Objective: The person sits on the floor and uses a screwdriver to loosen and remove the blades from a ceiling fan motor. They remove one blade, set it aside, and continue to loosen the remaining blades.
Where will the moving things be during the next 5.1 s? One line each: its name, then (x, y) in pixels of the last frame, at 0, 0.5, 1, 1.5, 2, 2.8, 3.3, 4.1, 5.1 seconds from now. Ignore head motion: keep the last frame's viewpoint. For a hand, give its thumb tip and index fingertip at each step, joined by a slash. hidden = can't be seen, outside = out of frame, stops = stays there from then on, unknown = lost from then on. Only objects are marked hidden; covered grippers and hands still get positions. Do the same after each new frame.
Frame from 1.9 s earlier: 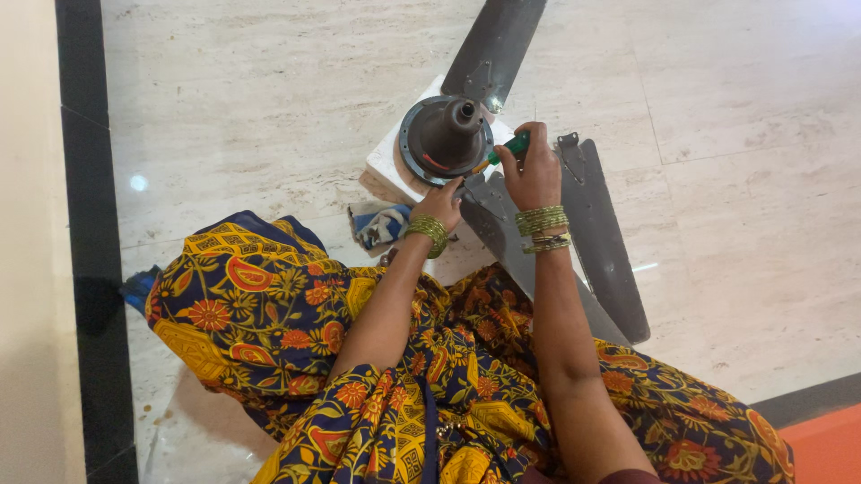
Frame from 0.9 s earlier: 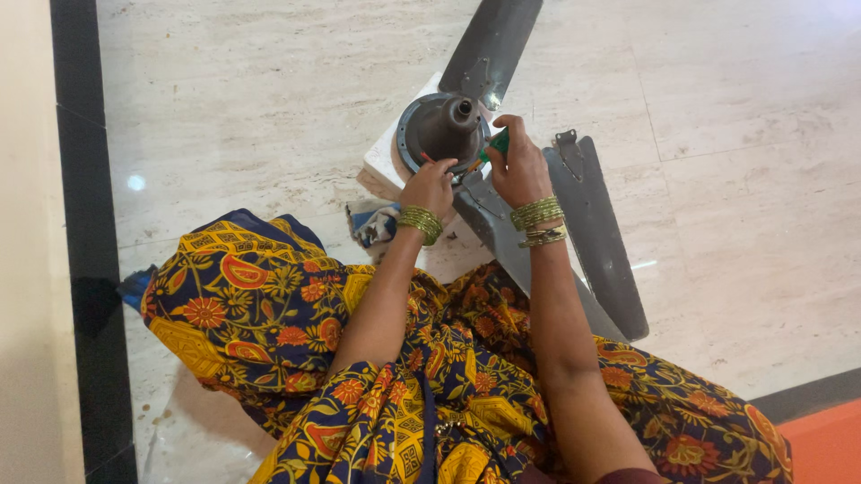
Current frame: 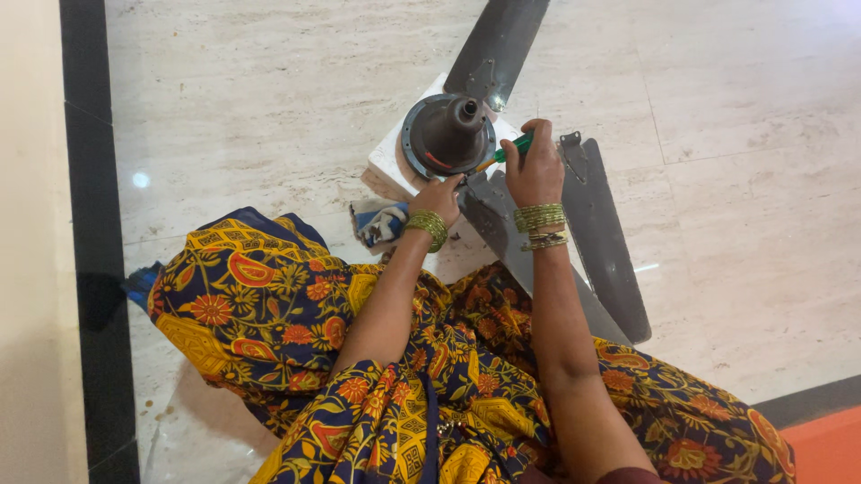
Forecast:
green-handled screwdriver: (503, 155) (504, 156) (500, 150) (491, 152) (482, 166) (489, 154) (493, 154) (489, 155) (485, 148)
left hand: (456, 193)/(461, 174) (455, 194)/(461, 173) (471, 177)/(475, 150) (479, 172)/(480, 150) (489, 168)/(489, 148) (496, 164)/(493, 137) (493, 163)/(493, 140) (495, 161)/(497, 135) (487, 156)/(489, 129)
right hand: (504, 141)/(527, 128) (504, 143)/(529, 131) (493, 143)/(514, 129) (482, 157)/(483, 133) (490, 149)/(487, 135) (504, 147)/(500, 131) (495, 142)/(501, 133) (503, 145)/(501, 134) (488, 136)/(497, 129)

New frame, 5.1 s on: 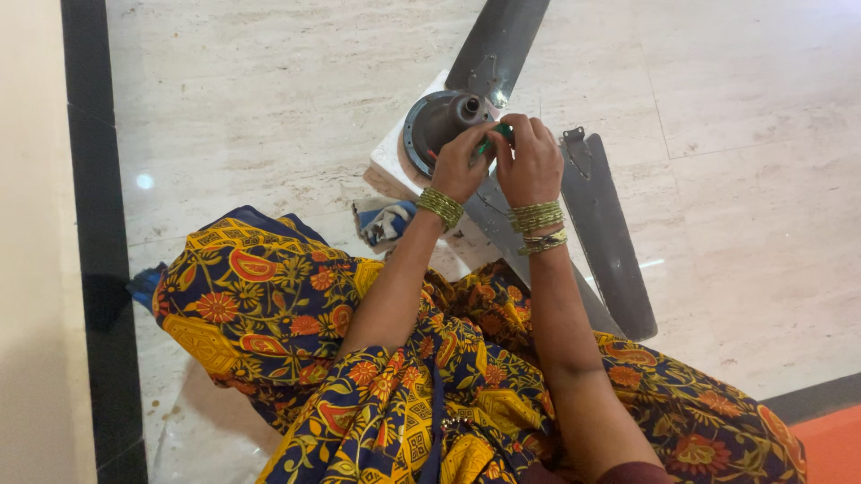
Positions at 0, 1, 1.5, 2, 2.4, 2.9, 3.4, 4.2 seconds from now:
right hand: (493, 128)/(503, 120) (491, 133)/(500, 126) (490, 139)/(486, 124) (495, 136)/(493, 113) (491, 137)/(493, 122) (489, 136)/(495, 111) (491, 147)/(500, 115) (507, 144)/(494, 120)

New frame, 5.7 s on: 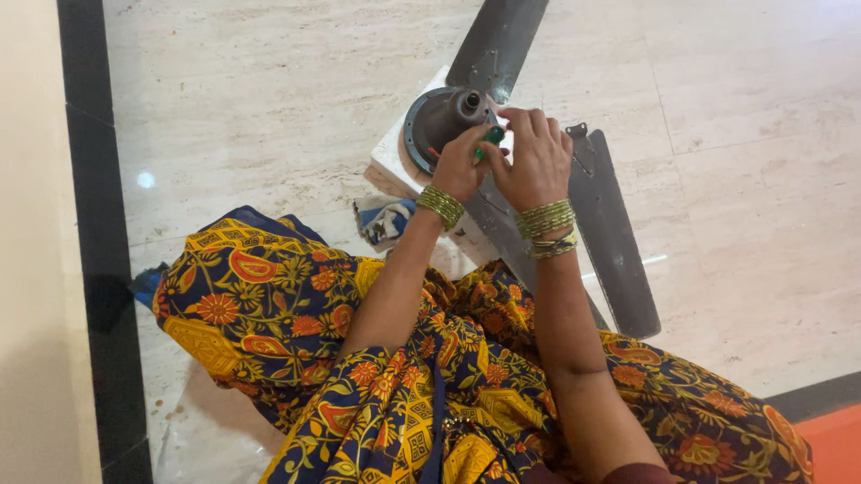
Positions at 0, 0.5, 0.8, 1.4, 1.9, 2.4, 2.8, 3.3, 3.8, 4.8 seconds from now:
green-handled screwdriver: (488, 141) (489, 143) (493, 142) (495, 138) (496, 139) (497, 141) (502, 148) (531, 143) (586, 137) (537, 202)
left hand: (499, 155)/(495, 128) (495, 156)/(494, 132) (496, 155)/(494, 132) (492, 155)/(492, 134) (491, 154)/(490, 135) (494, 156)/(492, 137) (485, 164)/(485, 138) (472, 179)/(475, 168) (478, 177)/(470, 174) (452, 249)/(445, 240)
right hand: (489, 145)/(504, 117) (502, 151)/(492, 122) (500, 147)/(499, 115) (486, 145)/(503, 112) (491, 149)/(502, 109) (496, 145)/(504, 113) (513, 141)/(510, 123) (552, 133)/(552, 113) (613, 113)/(624, 103) (521, 206)/(530, 203)

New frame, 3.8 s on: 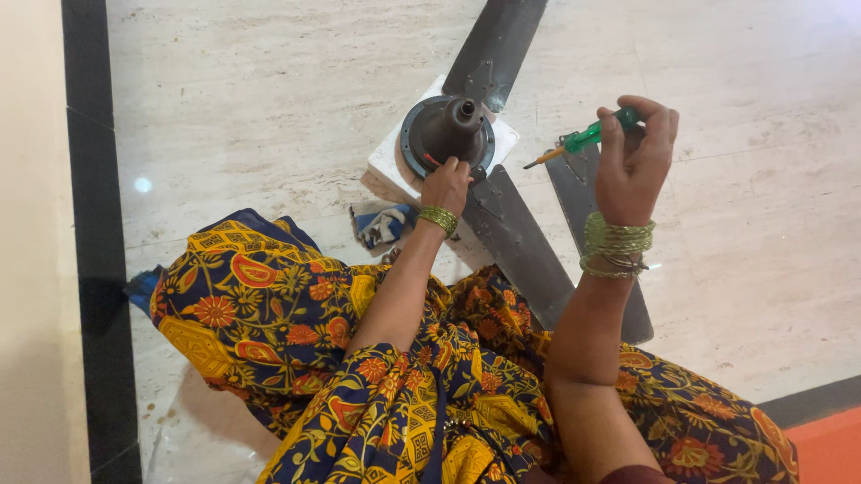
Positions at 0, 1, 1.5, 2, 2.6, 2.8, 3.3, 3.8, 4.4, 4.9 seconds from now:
green-handled screwdriver: (581, 138) (530, 203) (596, 184) (609, 205) (615, 212) (614, 211) (610, 203) (609, 208) (505, 213) (464, 237)
dark grey fan blade: (525, 250) (522, 241) (573, 238) (584, 252) (585, 254) (584, 255) (581, 245) (580, 243) (590, 243) (590, 243)
blue and white cloth: (382, 226) (382, 226) (382, 226) (382, 226) (382, 226) (382, 226) (382, 226) (369, 217) (335, 194) (344, 194)
left hand: (473, 178)/(464, 175) (446, 249)/(439, 240) (445, 245)/(446, 238) (444, 238)/(446, 235) (463, 238)/(456, 235) (459, 203)/(451, 193) (427, 190)/(416, 172) (420, 229)/(413, 221) (393, 189)/(369, 183) (414, 180)/(397, 161)
right hand: (607, 115)/(618, 106) (514, 207)/(523, 203) (578, 184)/(589, 177) (593, 206)/(606, 198) (596, 211)/(608, 205) (596, 210)/(607, 205) (592, 204)/(605, 197) (590, 206)/(604, 199) (493, 234)/(495, 216) (455, 254)/(463, 232)

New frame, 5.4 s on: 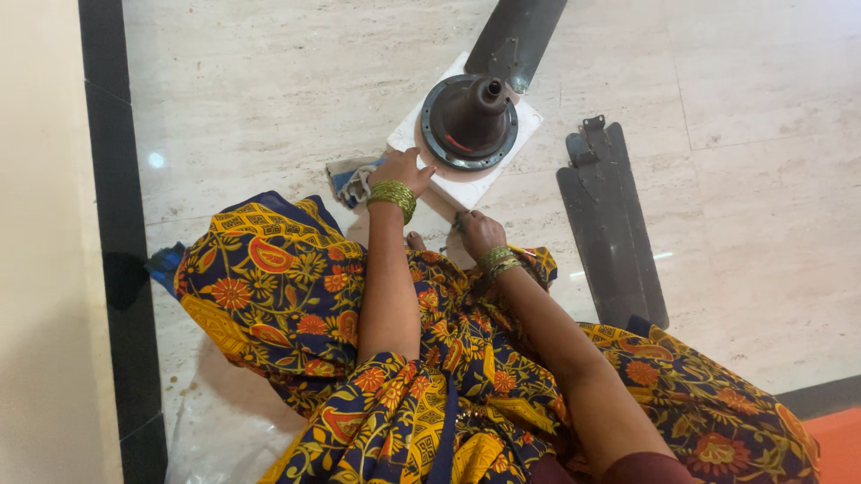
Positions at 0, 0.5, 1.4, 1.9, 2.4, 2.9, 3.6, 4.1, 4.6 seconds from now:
green-handled screwdriver: (460, 226) (486, 192) (536, 124) (532, 124) (542, 170) (597, 144) (591, 214) (610, 131) (573, 121)
dark grey fan blade: (517, 39) (517, 39) (517, 39) outside (644, 126) (644, 136) (532, 227) stops
left hand: (433, 168)/(416, 149) (433, 167)/(417, 147) (457, 188)/(420, 169) (461, 200)/(422, 164) (461, 199)/(421, 161) (461, 198)/(422, 162) (461, 200)/(423, 162) (476, 250)/(475, 241) (449, 224)/(451, 226)
right hand: (465, 224)/(462, 219) (461, 259)/(460, 256) (521, 118)/(528, 115) (518, 81)/(521, 90) (520, 167)/(522, 176) (544, 109)/(562, 107) (521, 178)/(545, 190) (588, 123)/(605, 126) (579, 102)/(583, 110)

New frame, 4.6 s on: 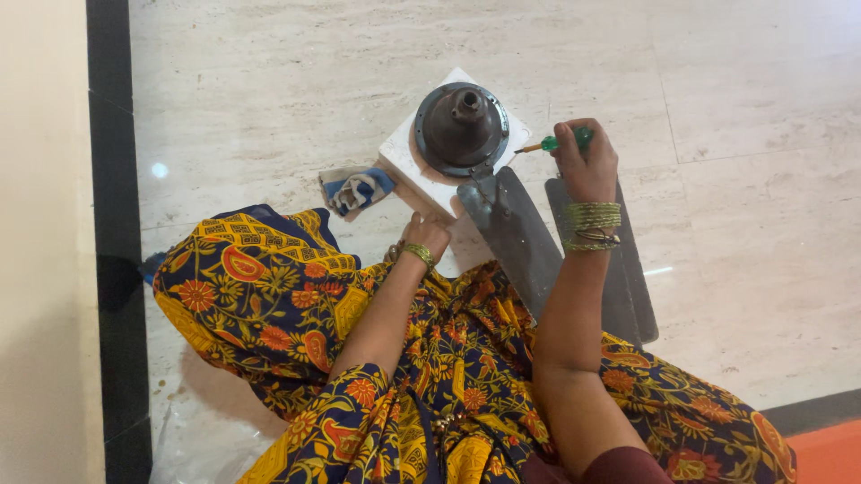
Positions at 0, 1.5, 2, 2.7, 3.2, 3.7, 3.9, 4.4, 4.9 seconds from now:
green-handled screwdriver: (554, 142) (521, 151) (520, 155) (520, 153) (515, 149) (508, 150) (515, 152) stops
left hand: (437, 239)/(439, 240) (440, 246)/(430, 231) (442, 247)/(431, 230) (438, 248)/(431, 232) (438, 249)/(431, 229) (442, 246)/(433, 227) stops
right hand: (560, 124)/(564, 132) (528, 139)/(539, 130) (524, 145)/(535, 137) (525, 147)/(534, 136) (518, 147)/(522, 135) (504, 137)/(514, 131) (524, 128)/(540, 138) (547, 154)/(531, 137) (537, 140)/(536, 120)

